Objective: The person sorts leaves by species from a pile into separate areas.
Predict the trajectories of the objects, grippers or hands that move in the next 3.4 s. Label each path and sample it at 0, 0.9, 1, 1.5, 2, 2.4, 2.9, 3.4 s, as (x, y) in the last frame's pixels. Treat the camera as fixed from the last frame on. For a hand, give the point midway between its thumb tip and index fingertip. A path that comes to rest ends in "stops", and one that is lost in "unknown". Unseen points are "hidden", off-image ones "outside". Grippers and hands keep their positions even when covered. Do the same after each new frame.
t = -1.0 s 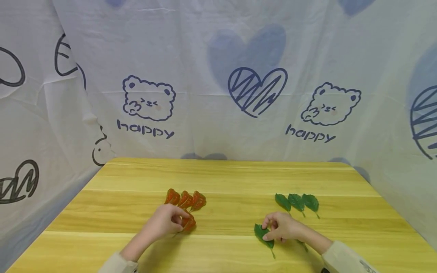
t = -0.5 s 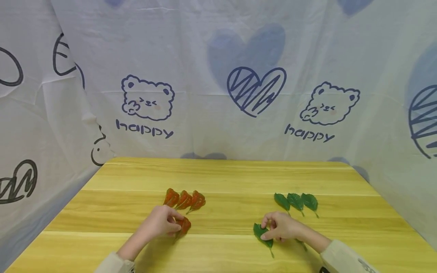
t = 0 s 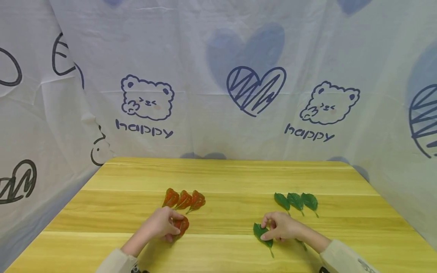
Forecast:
green leaf: (264, 235) (267, 233) (268, 232) (280, 226) (296, 225) (311, 225) (313, 230) (313, 231)
right hand: (258, 229) (262, 227) (263, 225) (275, 218) (292, 217) (305, 217) (307, 222) (308, 224)

